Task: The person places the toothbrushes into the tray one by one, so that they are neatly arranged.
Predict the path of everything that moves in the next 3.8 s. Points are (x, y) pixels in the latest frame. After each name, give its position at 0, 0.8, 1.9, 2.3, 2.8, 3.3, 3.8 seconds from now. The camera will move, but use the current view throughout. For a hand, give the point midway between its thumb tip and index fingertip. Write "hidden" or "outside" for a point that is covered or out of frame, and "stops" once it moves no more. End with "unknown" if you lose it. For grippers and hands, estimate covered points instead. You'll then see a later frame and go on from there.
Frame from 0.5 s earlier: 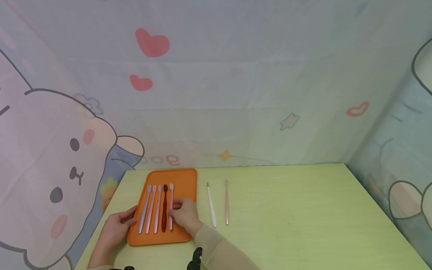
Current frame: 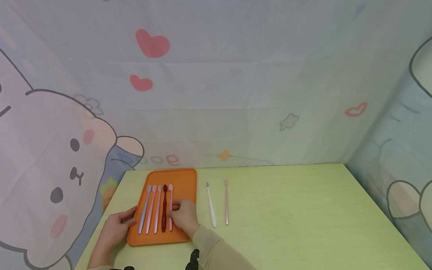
right hand: (171, 204) (172, 205) (172, 204) (172, 203) (176, 200) (185, 195) unknown

